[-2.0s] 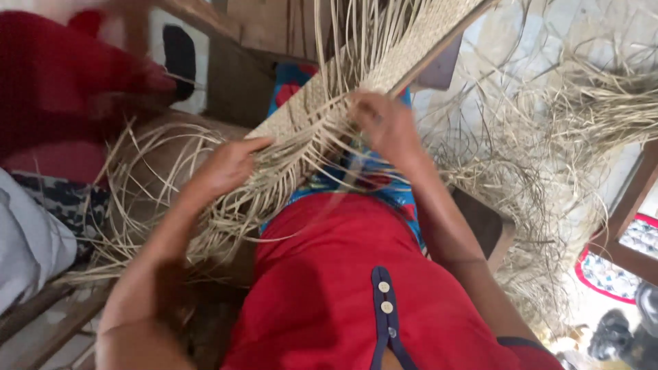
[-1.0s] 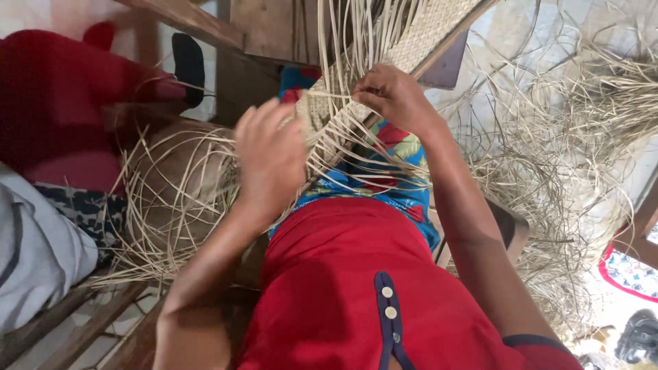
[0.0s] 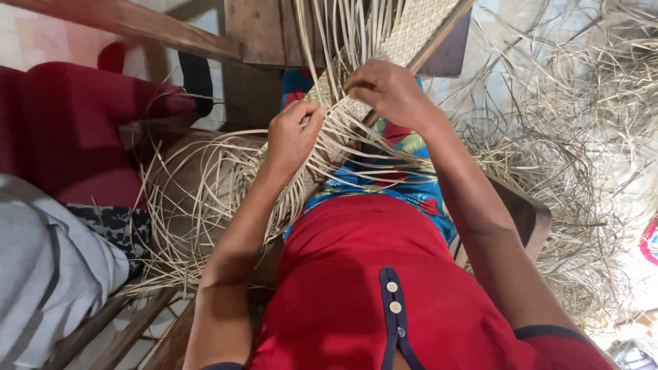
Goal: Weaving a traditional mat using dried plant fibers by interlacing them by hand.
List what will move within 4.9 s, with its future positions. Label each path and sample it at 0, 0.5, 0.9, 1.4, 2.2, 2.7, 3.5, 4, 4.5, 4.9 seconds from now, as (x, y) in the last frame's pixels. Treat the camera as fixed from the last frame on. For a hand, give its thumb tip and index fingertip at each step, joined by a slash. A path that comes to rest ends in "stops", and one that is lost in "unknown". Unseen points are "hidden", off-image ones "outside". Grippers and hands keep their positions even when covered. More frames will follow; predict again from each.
left hand: (322, 112)/(320, 120) (322, 118)/(325, 119) (325, 122)/(324, 124) (330, 122)/(331, 116) (330, 123)/(329, 123) (330, 119)/(332, 120) (339, 117)/(340, 120) (336, 109)/(336, 114) (342, 103)/(321, 120) (341, 116)/(338, 121)
right hand: (350, 90)/(346, 89) (338, 102)/(335, 105) (322, 98)/(327, 99) (338, 148)/(345, 144) (328, 95)/(329, 100) (341, 122)/(346, 119) (353, 112)/(348, 119) (338, 90)/(371, 97) (354, 118)/(360, 128) (347, 86)/(352, 88)

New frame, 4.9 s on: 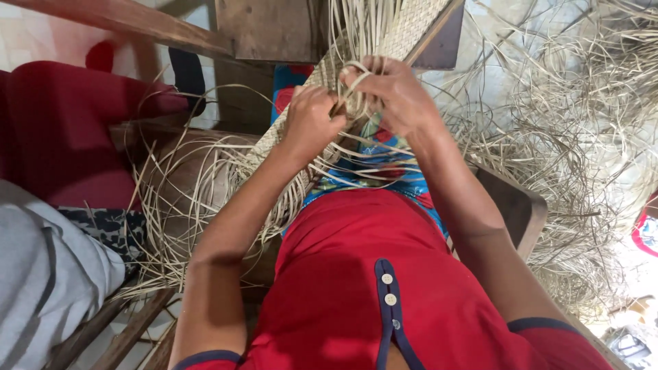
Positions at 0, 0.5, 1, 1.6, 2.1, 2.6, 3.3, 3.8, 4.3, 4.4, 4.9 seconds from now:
left hand: (338, 111)/(334, 117) (340, 90)/(345, 98) (349, 96)/(337, 107) (342, 89)/(342, 91) (348, 87)/(338, 101) (350, 88)/(351, 93) (354, 90)/(352, 87) unknown
right hand: (344, 80)/(349, 82) (357, 103)/(363, 108) (357, 85)/(354, 93) (361, 89)/(357, 91) (358, 85)/(359, 90) (379, 111)/(384, 92) (362, 110)/(365, 97) (399, 144)/(401, 145) (435, 130)/(448, 111) (421, 119)/(427, 103) (384, 123)/(384, 113)

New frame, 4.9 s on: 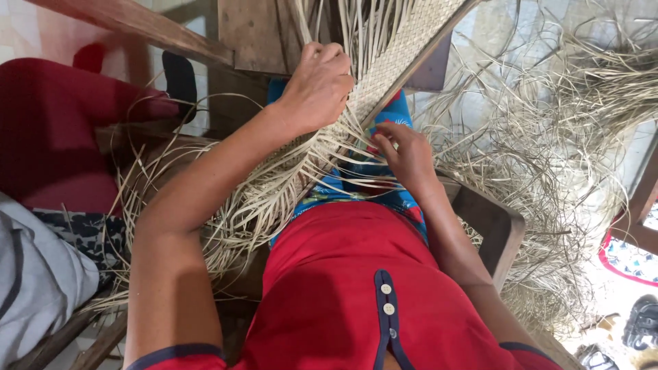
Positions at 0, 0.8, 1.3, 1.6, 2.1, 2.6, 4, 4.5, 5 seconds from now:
partly woven fiber mat: (344, 118) (342, 120) (335, 120) (340, 120) (342, 113) (342, 114) (339, 102) (341, 106) (334, 93)
left hand: (347, 92)/(344, 86) (260, 169)/(253, 171) (166, 221)/(159, 229) (260, 150)/(269, 120) (331, 120)/(321, 121) (324, 122)/(319, 126) (332, 118)/(334, 119) (331, 112)/(336, 109) (338, 109)/(343, 104)
right hand: (376, 137)/(377, 127) (369, 123)/(369, 111) (370, 124)/(367, 111) (371, 128)/(367, 113) (371, 129)/(366, 111) (371, 130)/(365, 112) (330, 100)/(341, 101) outside (328, 96)/(342, 97)

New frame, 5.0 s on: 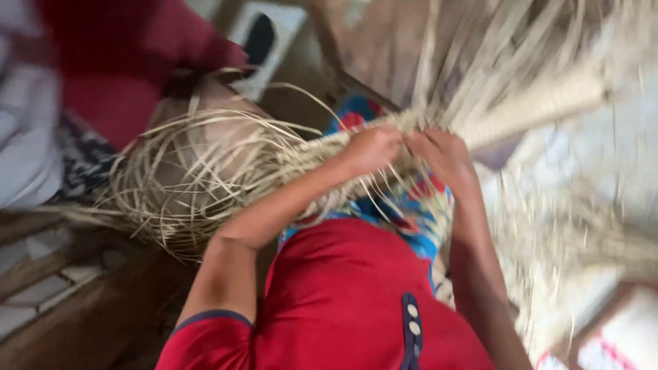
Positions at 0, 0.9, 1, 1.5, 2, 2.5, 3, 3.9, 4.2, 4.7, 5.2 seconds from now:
partly woven fiber mat: (411, 134) (398, 158) (401, 156) (398, 155) (405, 152) (402, 153) (405, 153) (409, 154) (410, 155) stops
left hand: (401, 147)/(405, 144) (388, 153)/(389, 155) (391, 153)/(391, 155) (392, 153)/(396, 152) (393, 155)/(391, 154) (392, 150)/(392, 154) (399, 151)/(397, 157) (404, 145)/(396, 151) (410, 150)/(401, 156) (405, 150)/(399, 152) (414, 142)/(411, 148)
right hand: (410, 134)/(416, 140) (396, 180)/(397, 182) (388, 182)/(391, 181) (396, 168)/(401, 169) (422, 130)/(416, 138) (413, 152)/(413, 156) (420, 165)/(423, 169) (429, 148)/(425, 145) (418, 167)/(419, 172) (445, 127)/(438, 123) (440, 157)/(441, 169)

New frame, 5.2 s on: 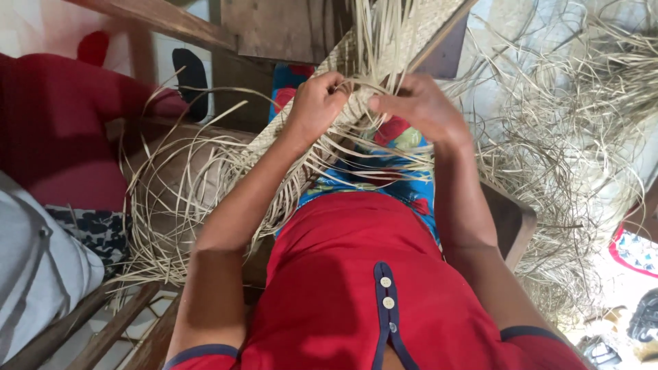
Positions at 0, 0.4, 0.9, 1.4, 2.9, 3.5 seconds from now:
left hand: (349, 90)/(351, 96) (348, 92)/(339, 105) (350, 85)/(346, 90) (360, 96)/(338, 105) unknown
right hand: (367, 99)/(379, 108) (365, 95)/(367, 104) (364, 71)/(371, 77) (400, 94)/(422, 71) (451, 171)/(474, 154) (413, 137)/(419, 122)

